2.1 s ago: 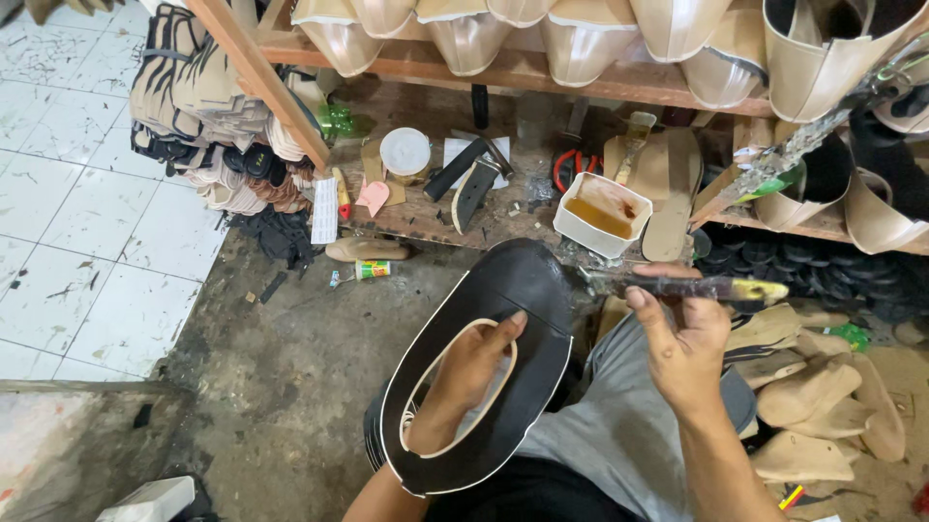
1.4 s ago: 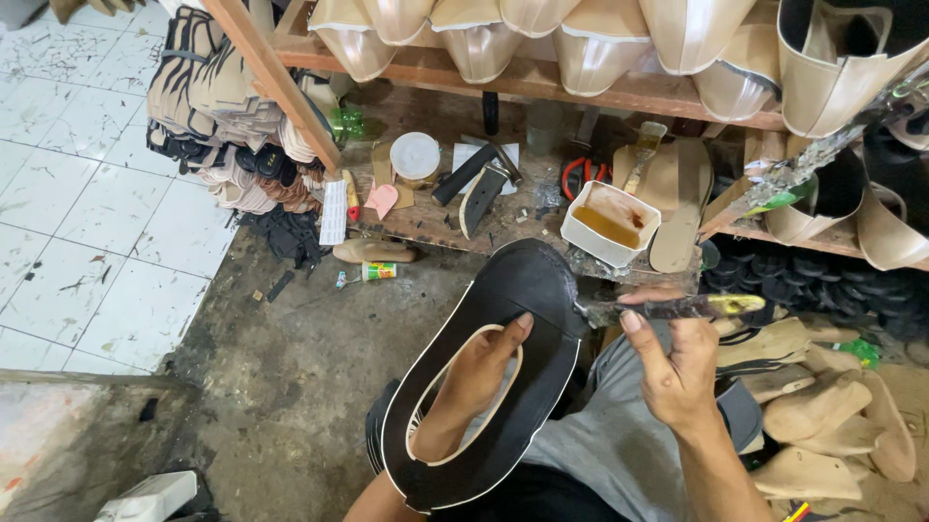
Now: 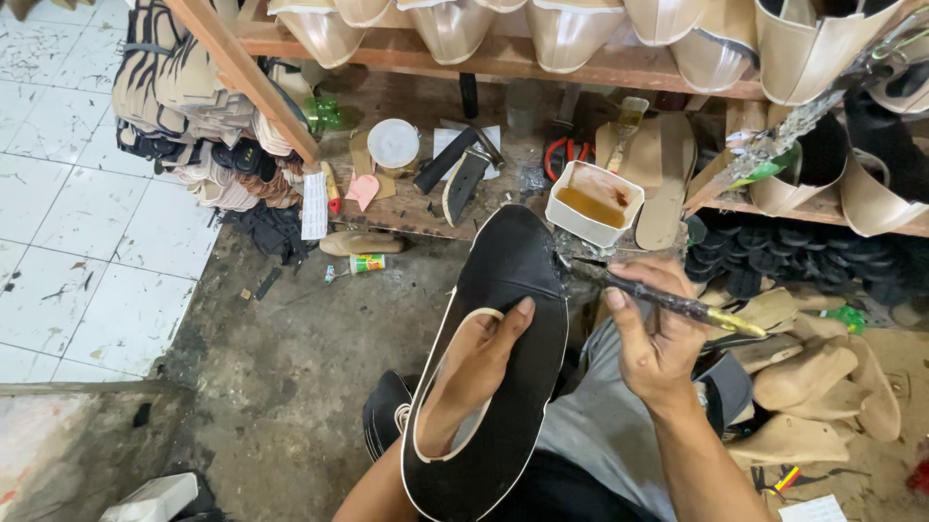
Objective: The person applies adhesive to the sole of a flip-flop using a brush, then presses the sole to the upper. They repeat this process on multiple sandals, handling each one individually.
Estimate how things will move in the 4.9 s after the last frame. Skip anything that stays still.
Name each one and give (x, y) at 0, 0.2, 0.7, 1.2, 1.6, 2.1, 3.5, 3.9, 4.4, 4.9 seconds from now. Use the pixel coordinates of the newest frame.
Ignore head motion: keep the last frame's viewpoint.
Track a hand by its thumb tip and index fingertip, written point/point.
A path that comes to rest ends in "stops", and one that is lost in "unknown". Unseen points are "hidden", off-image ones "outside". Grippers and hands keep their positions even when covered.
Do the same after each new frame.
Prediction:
glue brush with yellow-tipped handle: (665, 299) (646, 306) (628, 289) (622, 181) (625, 160) (662, 249) (656, 256) (649, 264) (657, 234) (632, 271)
beige shoe upper with black lining: (491, 362) (486, 356) (486, 360) (464, 345) (457, 335) (498, 323) (502, 310) (486, 350) (460, 324) (505, 307)
left hand: (528, 302)/(513, 347) (524, 300)/(506, 347) (523, 301)/(513, 341) (512, 353)/(525, 326) (503, 335)/(512, 320) (547, 313)/(550, 300) (536, 301)/(543, 279) (523, 302)/(499, 344) (512, 318)/(521, 325) (526, 281)/(503, 293)
right hand: (610, 295)/(615, 273) (605, 308)/(605, 288) (597, 308)/(598, 291) (606, 199)/(621, 192) (611, 187)/(632, 177) (613, 263)/(611, 249) (609, 272)/(610, 259) (607, 290)/(606, 276) (620, 237)/(624, 218) (595, 289)/(592, 273)

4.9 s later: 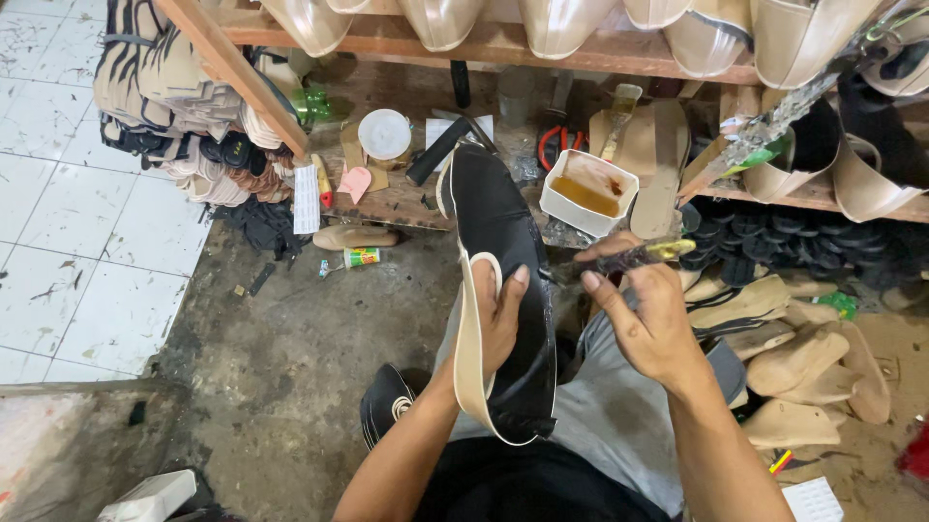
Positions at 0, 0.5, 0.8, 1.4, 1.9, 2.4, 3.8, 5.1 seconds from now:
glue brush with yellow-tipped handle: (627, 260) (707, 294) (622, 327) outside outside outside (600, 322) (680, 176)
beige shoe upper with black lining: (501, 297) (423, 268) (484, 283) outside outside outside stops
beige shoe upper with black lining: hidden hidden hidden hidden hidden hidden (380, 360) (457, 304)
left hand: (521, 271)/(498, 284) (456, 238)/(450, 230) (504, 249)/(493, 252) (483, 317)/(484, 282) (456, 325)/(443, 287) (455, 314)/(438, 285) (358, 332)/(366, 329) (489, 324)/(490, 299)
right hand: (591, 278)/(587, 262) (652, 298)/(654, 273) (551, 379)/(639, 287) (906, 407)/outside outside outside (568, 329)/(621, 292) (646, 170)/(652, 147)

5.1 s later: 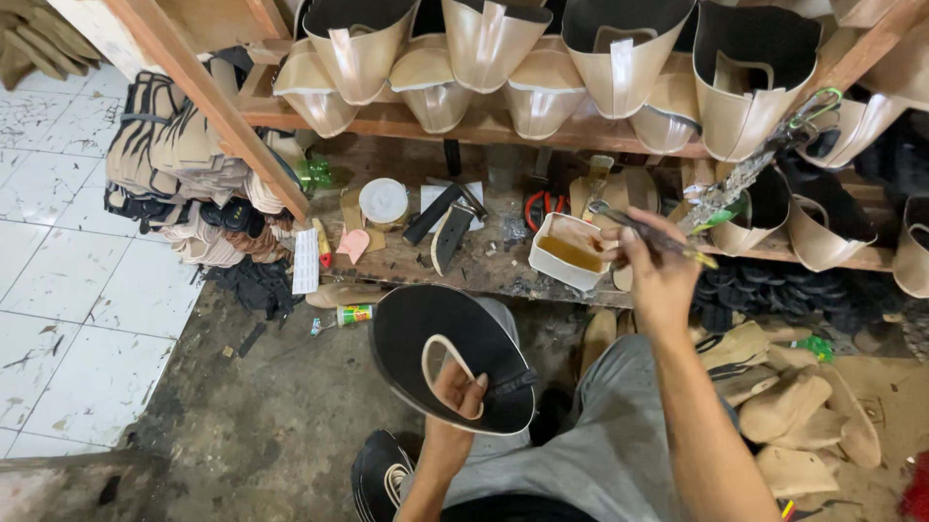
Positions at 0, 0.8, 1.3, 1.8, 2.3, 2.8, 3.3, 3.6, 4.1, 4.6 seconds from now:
glue brush with yellow-tipped handle: (653, 235) (614, 235) (627, 301) (598, 304) (575, 326) (563, 320) (562, 320) (575, 307) (612, 232) (596, 213)
beige shoe upper with black lining: (453, 360) (448, 341) (478, 285) (478, 299) (529, 344) (517, 379) (536, 399) (529, 403) (501, 413) (463, 428)
left hand: (485, 379)/(485, 354) (476, 361)/(478, 371) (512, 343)/(500, 335) (498, 336)/(498, 339) (488, 329)/(493, 307) (483, 320)/(488, 301) (490, 324)/(494, 300) (488, 324)/(492, 299) (480, 324)/(474, 299) (456, 331)/(455, 330)
right hand: (623, 230)/(626, 210) (606, 248)/(626, 241) (592, 308)/(592, 294) (577, 323)/(580, 318) (565, 343)/(567, 326) (563, 341)/(570, 331) (554, 329)/(553, 316) (561, 323)/(564, 309) (587, 245)/(603, 243) (589, 227)/(610, 218)

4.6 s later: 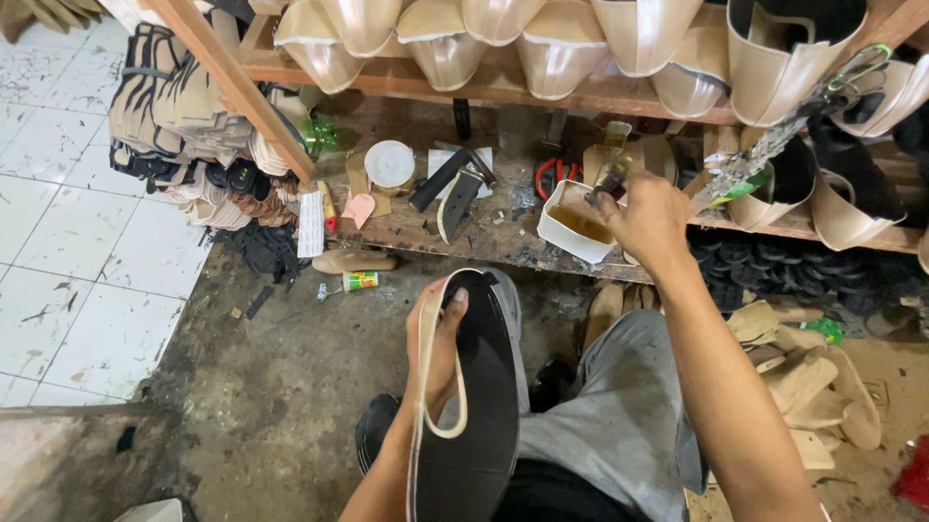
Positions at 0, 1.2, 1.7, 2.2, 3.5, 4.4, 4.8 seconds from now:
glue brush with yellow-tipped handle: (610, 183) (593, 260) (691, 342) (696, 313) (619, 210) (638, 245) (638, 261)
beige shoe upper with black lining: (464, 394) (506, 383) (503, 311) (501, 333) (454, 334) (464, 321) (440, 331)
left hand: (460, 300)/(460, 298) (499, 289)/(493, 274) (451, 254)/(425, 223) (531, 316)/(538, 302) (489, 302)/(488, 299) (509, 314)/(520, 329) (483, 304)/(497, 316)
right hand: (601, 197)/(624, 188) (576, 287)/(572, 276) (676, 350)/(668, 332) (646, 307)/(653, 292) (600, 229)/(608, 221) (601, 277)/(592, 262) (607, 290)/(597, 275)

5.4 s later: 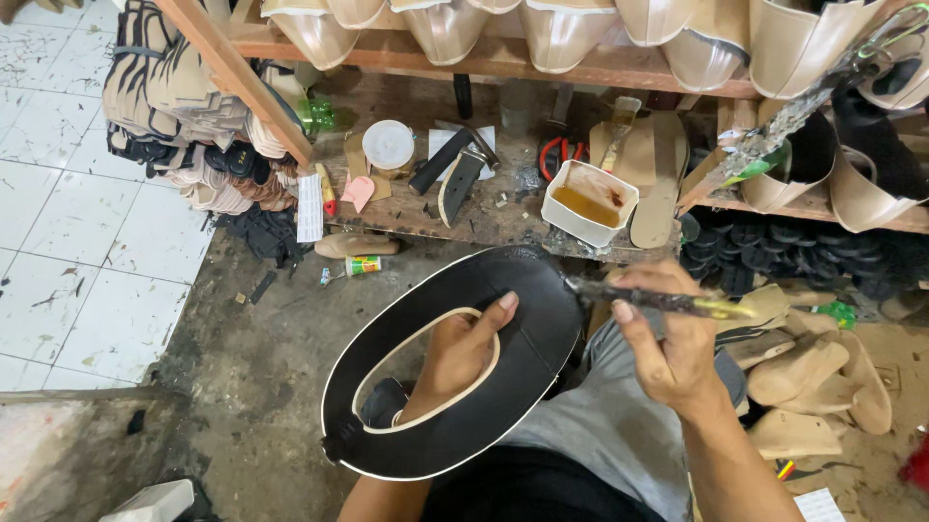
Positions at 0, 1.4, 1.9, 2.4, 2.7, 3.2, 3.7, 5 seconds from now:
glue brush with yellow-tipped handle: (660, 300) (662, 211) (646, 259) (638, 270) (632, 298) (605, 343) (659, 225) outside
beige shoe upper with black lining: (453, 362) (469, 329) (496, 341) (488, 300) (488, 291) (480, 279) (500, 333) outside
left hand: (510, 298)/(523, 320) (514, 305)/(519, 303) (534, 312)/(523, 326) (519, 299)/(514, 269) (515, 288)/(504, 281) (491, 265)/(476, 264) (551, 342)/(560, 299) (544, 312)/(537, 259)
right hand: (628, 299)/(633, 280) (622, 237)/(626, 224) (609, 277)/(606, 259) (604, 299)/(602, 284) (590, 300)/(589, 281) (581, 356)/(577, 336) (614, 239)/(615, 227) outside

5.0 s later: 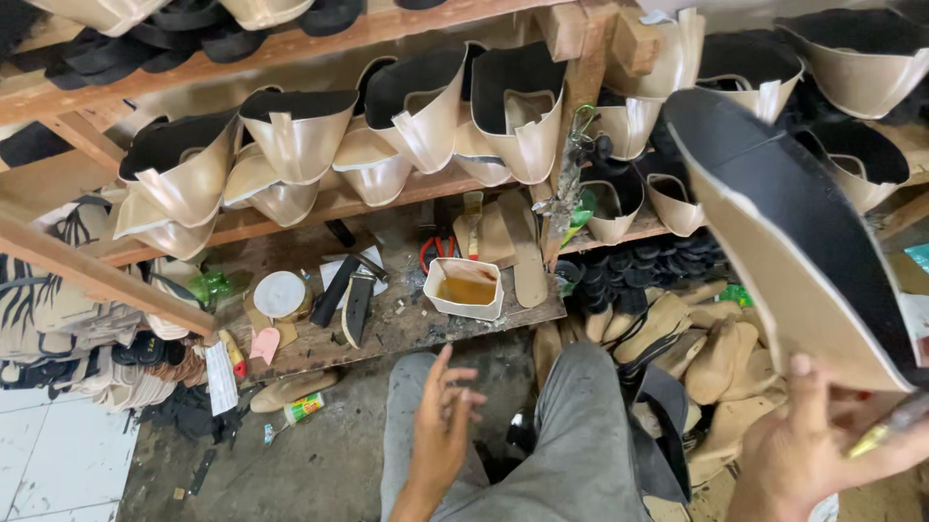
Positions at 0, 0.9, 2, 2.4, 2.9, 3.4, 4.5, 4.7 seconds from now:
glue brush with yellow-tipped handle: (893, 423) (668, 256) (502, 400) (511, 402) (525, 396) (575, 312) (495, 237) (516, 260)
beige shoe upper with black lining: (798, 246) (766, 42) hidden hidden hidden hidden hidden hidden
beige shoe upper with black lining: hidden hidden outside outside (307, 521) (480, 375) (404, 430) (363, 404)
left hand: (467, 394)/(444, 347) (350, 483)/(327, 447) (362, 510)/(359, 499) (374, 497)/(373, 496) (265, 512)/(263, 516) (392, 401)/(413, 384) (413, 437)/(419, 444) (415, 418)/(423, 420)
right hand: (807, 353)/(920, 353) (624, 266)/(682, 240) (485, 411)/(499, 368) (495, 415)/(510, 372) (509, 406)/(527, 365) (516, 344)/(577, 282) (498, 266)/(507, 253) (515, 282)/(524, 267)

